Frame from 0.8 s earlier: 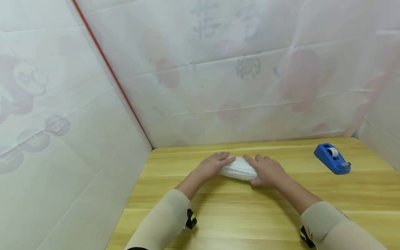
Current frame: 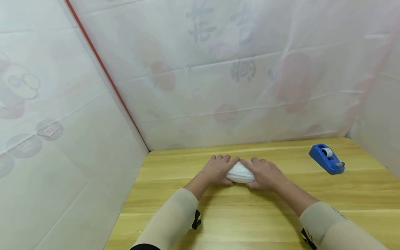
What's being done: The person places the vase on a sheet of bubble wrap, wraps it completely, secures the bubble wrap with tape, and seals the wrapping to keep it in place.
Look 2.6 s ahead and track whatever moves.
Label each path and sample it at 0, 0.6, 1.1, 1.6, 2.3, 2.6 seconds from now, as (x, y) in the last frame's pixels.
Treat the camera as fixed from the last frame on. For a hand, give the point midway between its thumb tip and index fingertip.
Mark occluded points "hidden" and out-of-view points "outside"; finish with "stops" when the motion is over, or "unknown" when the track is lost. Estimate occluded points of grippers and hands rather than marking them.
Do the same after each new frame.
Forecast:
right hand: (247, 174) (247, 173) (249, 172) (251, 162) (248, 157) (248, 159)

